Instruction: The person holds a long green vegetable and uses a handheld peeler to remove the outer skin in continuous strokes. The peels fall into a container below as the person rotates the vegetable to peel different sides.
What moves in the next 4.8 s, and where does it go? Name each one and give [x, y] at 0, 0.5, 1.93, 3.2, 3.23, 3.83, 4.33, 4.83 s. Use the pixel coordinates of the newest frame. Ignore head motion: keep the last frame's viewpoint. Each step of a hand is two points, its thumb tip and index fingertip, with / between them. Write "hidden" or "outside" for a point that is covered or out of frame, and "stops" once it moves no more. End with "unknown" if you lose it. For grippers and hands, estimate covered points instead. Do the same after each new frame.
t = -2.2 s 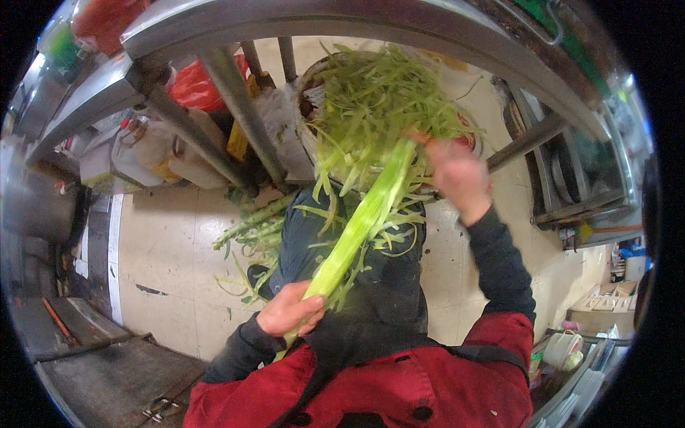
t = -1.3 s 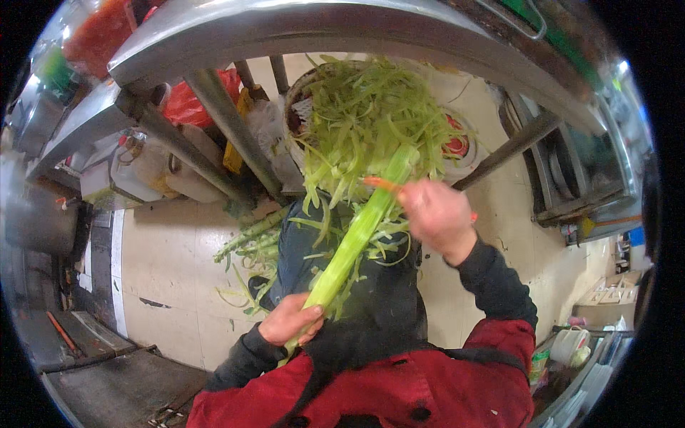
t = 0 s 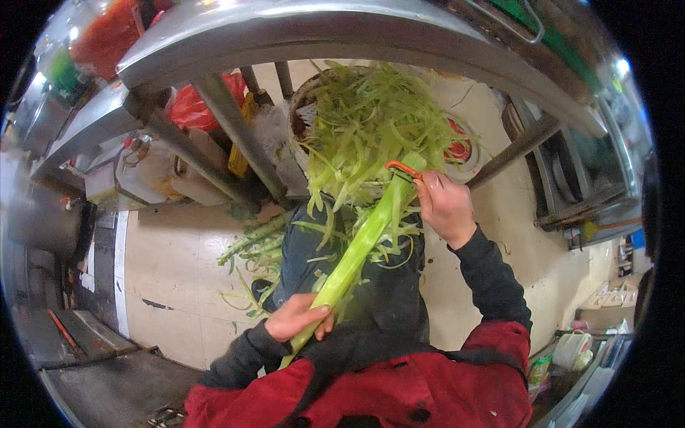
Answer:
long green celtuce stalk: [356, 250] [354, 247] [355, 242] [369, 230] [371, 226] [376, 219] [385, 251] [378, 261]
orange vegetable peeler: [411, 173] [411, 167] [420, 165] [407, 197] [419, 171] [436, 185] [426, 241] [426, 195]
left hand: [331, 306]/[332, 310] [347, 278]/[339, 277] [346, 283]/[344, 289] [385, 257]/[372, 238] [383, 258]/[368, 238] [404, 246]/[389, 212] [404, 278]/[415, 237] [396, 291]/[398, 255]
right hand: [417, 186]/[421, 183] [428, 180]/[432, 178] [428, 185]/[434, 182] [426, 195]/[434, 188] [435, 179]/[445, 173] [449, 212]/[452, 200] [436, 252]/[444, 236] [439, 211]/[446, 203]

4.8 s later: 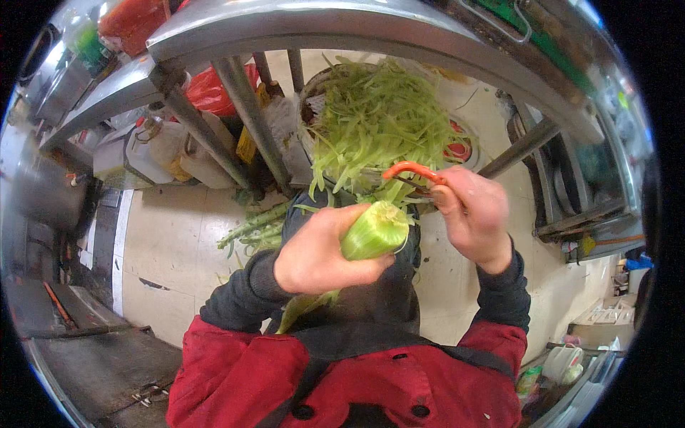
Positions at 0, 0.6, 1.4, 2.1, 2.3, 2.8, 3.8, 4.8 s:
long green celtuce stalk: [371, 233] [365, 233] [367, 246] [362, 241] [371, 244] [377, 265] [380, 237] [390, 249]
orange vegetable peeler: [420, 177] [404, 211] [394, 183] [400, 179] [408, 208] [397, 185] [415, 196] [434, 216]
left hand: [387, 262]/[391, 230] [376, 263]/[393, 228] [379, 277]/[385, 250] [374, 269]/[376, 239] [378, 273]/[385, 247] [385, 289]/[387, 263] [389, 259]/[372, 233] [388, 271]/[395, 266]
right hand: [431, 192]/[438, 186] [415, 222]/[426, 206] [408, 194]/[413, 188] [412, 189]/[415, 184] [418, 220]/[426, 208] [405, 193]/[416, 186] [430, 211]/[440, 201] [412, 254]/[418, 225]

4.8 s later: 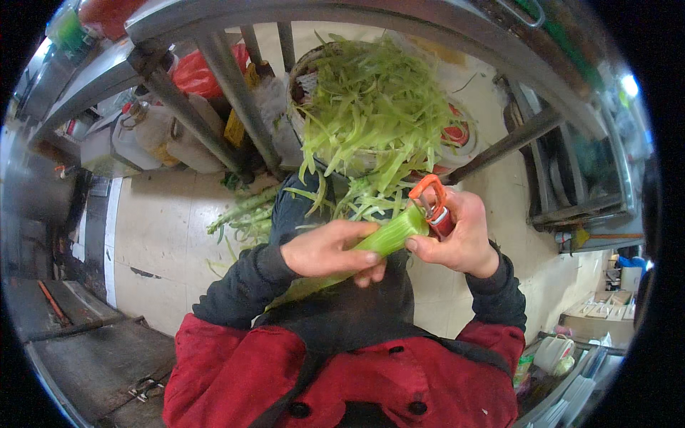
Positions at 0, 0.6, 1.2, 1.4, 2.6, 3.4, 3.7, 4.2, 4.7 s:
long green celtuce stalk: [385, 238] [354, 214] [367, 196] [372, 200] [322, 214] [287, 237] [276, 240] [315, 203] [339, 193]
orange vegetable peeler: [433, 203] [404, 204] [415, 163] [452, 156] [380, 161] [366, 133] [386, 134] [427, 183] [380, 165]
left hand: [384, 261]/[391, 255] [347, 237]/[339, 200] [351, 230]/[342, 188] [358, 232]/[349, 191] [328, 251]/[309, 221] [303, 265]/[285, 246] [299, 274]/[279, 247] [330, 231]/[312, 206] [347, 215]/[325, 200]
right hand: [409, 244]/[416, 213] [425, 213]/[426, 198] [438, 170]/[440, 157] [439, 169]/[450, 144] [349, 177]/[344, 151] [362, 169]/[356, 140] [375, 160]/[369, 152] [427, 199]/[427, 182] [411, 176]/[405, 158]

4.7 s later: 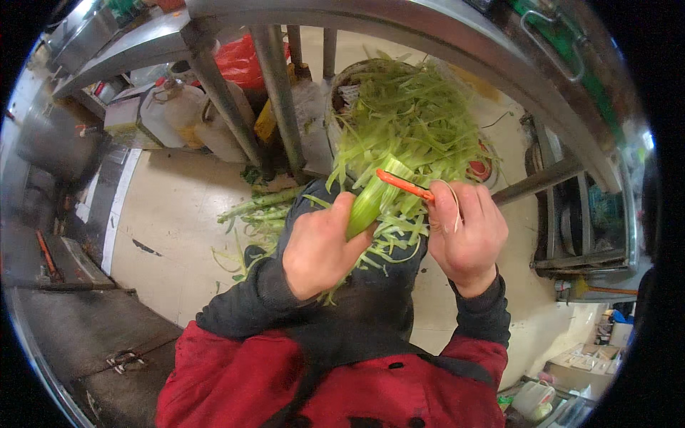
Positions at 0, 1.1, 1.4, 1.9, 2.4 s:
long green celtuce stalk: [366, 207] [374, 222] [367, 221] [388, 227] [405, 237]
orange vegetable peeler: [411, 187] [415, 201] [485, 170] [495, 164] [473, 228]
left hand: [370, 230]/[352, 211] [369, 245]/[354, 226] [363, 249]/[347, 228] [372, 252]/[360, 230] [398, 261]/[389, 233]
right hand: [437, 202]/[436, 184] [445, 207]/[446, 199] [491, 185]/[494, 174] [485, 182]/[492, 165] [420, 226]/[434, 194]

